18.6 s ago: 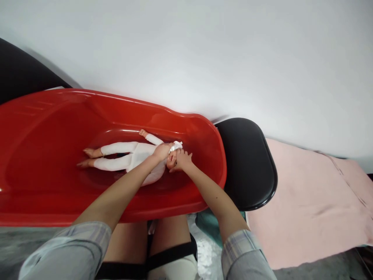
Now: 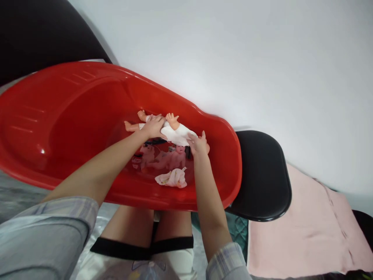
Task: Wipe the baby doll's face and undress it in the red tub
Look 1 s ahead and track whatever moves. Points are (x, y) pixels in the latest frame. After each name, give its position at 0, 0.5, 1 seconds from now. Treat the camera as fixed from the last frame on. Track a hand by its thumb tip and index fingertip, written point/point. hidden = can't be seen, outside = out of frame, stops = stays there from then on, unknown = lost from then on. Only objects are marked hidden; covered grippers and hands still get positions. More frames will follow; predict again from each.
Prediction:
left hand: (167, 137)/(167, 117) (157, 131)/(158, 119) (153, 137)/(154, 125)

